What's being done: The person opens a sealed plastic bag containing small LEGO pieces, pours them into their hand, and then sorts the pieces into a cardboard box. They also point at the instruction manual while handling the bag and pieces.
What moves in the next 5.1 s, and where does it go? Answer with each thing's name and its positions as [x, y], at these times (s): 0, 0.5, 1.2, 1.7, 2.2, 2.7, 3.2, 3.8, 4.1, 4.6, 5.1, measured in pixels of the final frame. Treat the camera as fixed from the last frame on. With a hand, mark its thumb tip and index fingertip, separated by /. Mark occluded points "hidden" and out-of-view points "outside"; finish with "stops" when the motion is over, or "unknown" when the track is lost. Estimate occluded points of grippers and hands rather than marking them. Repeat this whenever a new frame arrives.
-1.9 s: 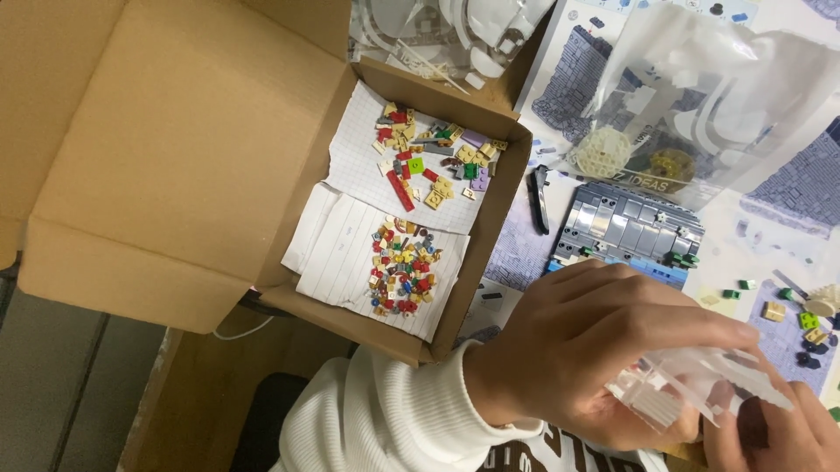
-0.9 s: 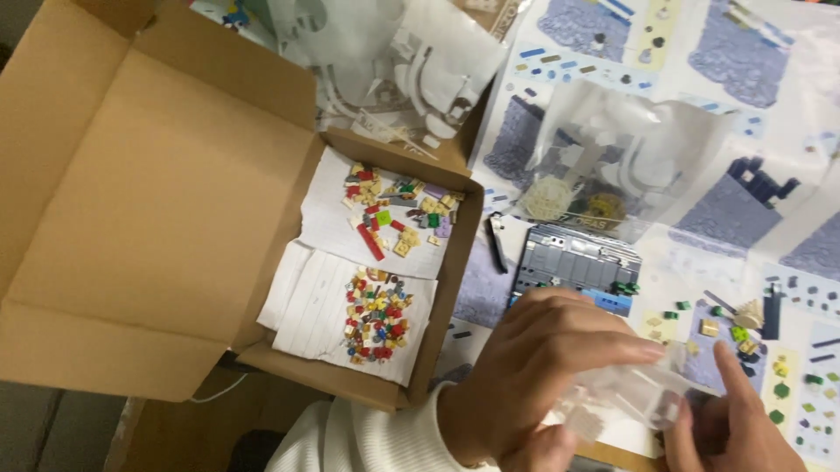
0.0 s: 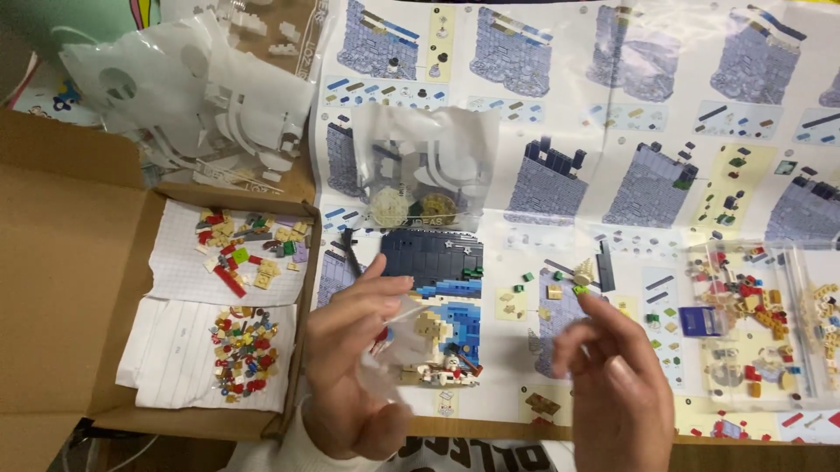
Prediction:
small white translucent plastic bag: [396, 347] [457, 339] [471, 417] [532, 392] [606, 346] [563, 295] [484, 286] [501, 301] [484, 305] [496, 331] [490, 307]
bunch of small red, white and black LEGO pieces: [379, 337] hidden hidden [503, 400] [518, 350] [533, 301] [439, 285] [581, 295] [578, 304] [588, 317] [582, 316]
left hand: [401, 410]/[382, 319] [477, 420]/[453, 363] [461, 460]/[475, 363] [554, 443]/[537, 342] [616, 396]/[625, 306] [476, 314]/[496, 263] [487, 281]/[474, 239] [538, 301]/[501, 244] [515, 307]/[478, 244] [538, 334]/[481, 255] [515, 318]/[486, 250]
right hand: [612, 364]/[580, 301] [502, 436]/[551, 353] [513, 436]/[472, 435] [599, 396]/[551, 395] [642, 367]/[653, 363] [605, 308]/[587, 303] [669, 266]/[630, 264] [622, 240]/[597, 199] [616, 241]/[602, 202] [609, 250]/[600, 211] [609, 254]/[588, 221]

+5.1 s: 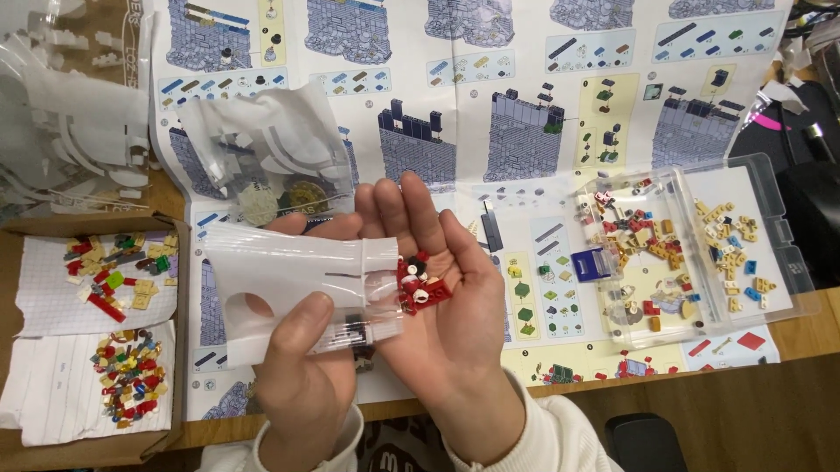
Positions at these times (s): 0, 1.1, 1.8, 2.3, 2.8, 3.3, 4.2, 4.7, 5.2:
small white translucent plastic bag: [299, 294] [284, 300] [295, 311] [282, 310] [269, 317] [280, 318] [307, 295] [335, 303] [349, 291]
bunch of small red, white and black LEGO pieces: [420, 285] [430, 312] [411, 313] [423, 311] [435, 306] [432, 307] [427, 294] [444, 273] [440, 278]
left hand: [321, 300]/[298, 234] [223, 315]/[300, 242] [353, 315]/[317, 225] [298, 328]/[294, 248] [257, 343]/[275, 254] [281, 340]/[289, 266] [325, 281]/[295, 212] [346, 292]/[340, 247] [364, 273]/[365, 245]
right hand: [443, 216]/[405, 186] [462, 233]/[418, 193] [438, 242]/[384, 210] [454, 237]/[402, 201] [464, 237]/[409, 175] [478, 236]/[416, 181] [433, 241]/[400, 184] [452, 224]/[439, 157] [449, 231]/[439, 164]

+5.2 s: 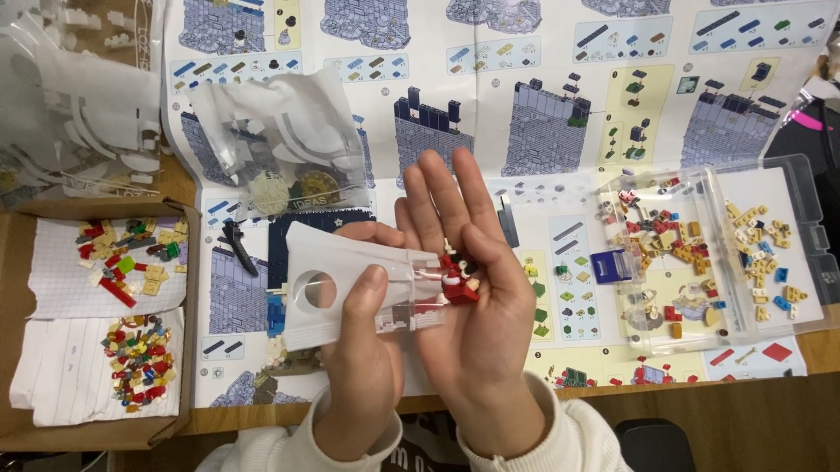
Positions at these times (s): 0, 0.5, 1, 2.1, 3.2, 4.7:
small white translucent plastic bag: [362, 288] [356, 283] [363, 302] [389, 279] [374, 257] [401, 264]
bunch of small red, white and black LEGO pieces: [458, 278] [456, 278] [469, 272] [496, 276] [522, 287] hidden
left hand: [379, 271]/[380, 241] [372, 274]/[373, 235] [395, 312]/[363, 225] [368, 271]/[399, 224] [372, 270]/[356, 254] [425, 288]/[369, 200]
right hand: [470, 229]/[461, 157] [458, 232]/[450, 164] [479, 221]/[480, 173] [513, 228]/[535, 165] [555, 210]/[565, 264] [428, 289]/[439, 247]

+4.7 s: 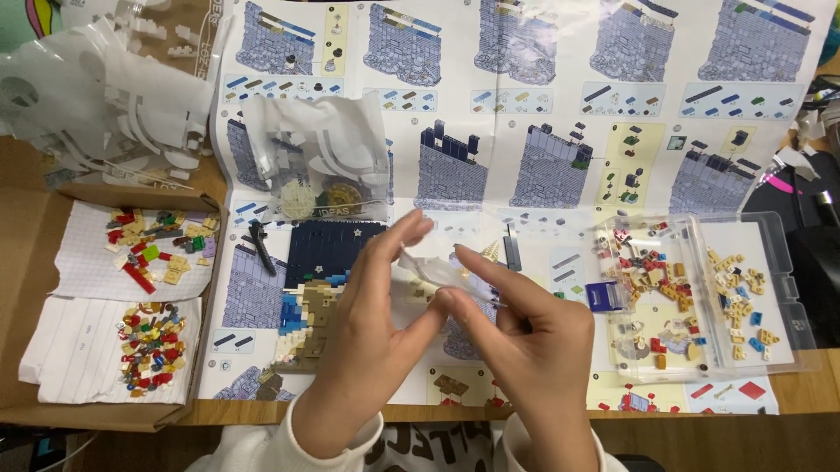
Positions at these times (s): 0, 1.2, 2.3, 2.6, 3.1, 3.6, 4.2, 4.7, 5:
small white translucent plastic bag: [430, 273] [449, 333] [470, 320] stops
bunch of small red, white and black LEGO pieces: hidden [556, 320] [514, 303] [515, 304] [507, 304] stops
left hand: [450, 297]/[410, 213] [440, 367]/[468, 265] [447, 349]/[473, 250] [447, 351]/[476, 251] [448, 352]/[475, 252] [447, 353]/[473, 250] [449, 354]/[472, 252] [447, 354]/[474, 254] [447, 354]/[476, 264]
right hand: [452, 298]/[464, 261] [590, 246]/[578, 258] [522, 270]/[522, 229] [513, 278]/[525, 235] [505, 279]/[521, 231] [514, 267]/[527, 234] [532, 270]/[527, 224] [511, 275]/[523, 216] [514, 278]/[528, 215]

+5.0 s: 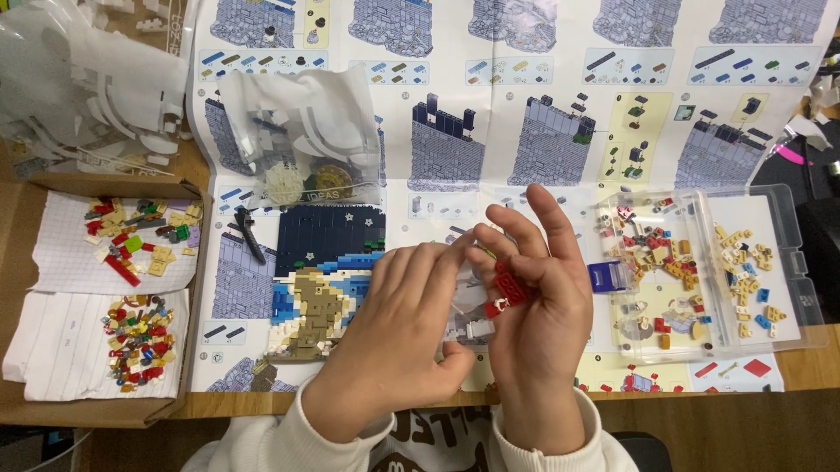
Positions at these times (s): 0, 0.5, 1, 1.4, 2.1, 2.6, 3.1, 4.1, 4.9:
small white translucent plastic bag: [469, 308] [470, 307] [467, 306] [468, 307] [466, 306] [464, 304] [464, 303] [460, 304] [380, 276]
left hand: [445, 342]/[474, 248] [445, 345]/[468, 267] [446, 344]/[464, 265] [450, 343]/[462, 265] [451, 341]/[462, 253] [453, 341]/[463, 252] [452, 340]/[462, 246] [453, 343]/[460, 234] [428, 296]/[330, 191]
right hand: [515, 262]/[529, 194] [511, 254]/[530, 188] [516, 249]/[518, 189] [501, 264]/[520, 188] [490, 277]/[528, 187] [507, 260]/[551, 179] [505, 263]/[556, 177] [479, 270]/[538, 176] [405, 282]/[406, 269]

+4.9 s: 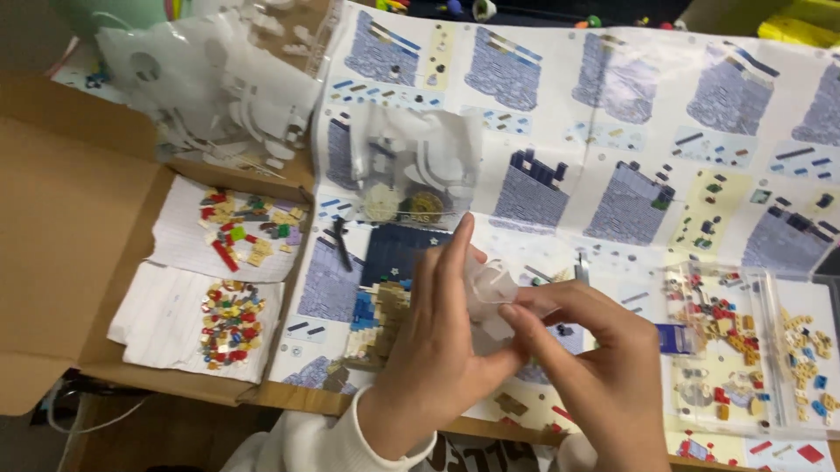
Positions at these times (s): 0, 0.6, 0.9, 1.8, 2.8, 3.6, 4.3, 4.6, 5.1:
small white translucent plastic bag: [488, 302] [301, 119] [250, 138] stops
bunch of small red, white and black LEGO pieces: hidden [308, 148] [294, 157] [263, 176] stops
left hand: [527, 327]/[463, 220] [293, 385]/[274, 294] [231, 377]/[224, 323] [180, 345]/[172, 328] [148, 346]/[171, 319] [192, 334]/[196, 318] [186, 320]/[181, 321] [178, 313]/[183, 319] [142, 311]/[181, 293]
right hand: [510, 310]/[509, 299] [339, 121]/[347, 117] [286, 137]/[291, 117] [248, 298]/[248, 279] [251, 295]/[251, 275] [234, 322]/[241, 291] [223, 336]/[244, 296] [223, 317]/[234, 298] [214, 308]/[223, 299]

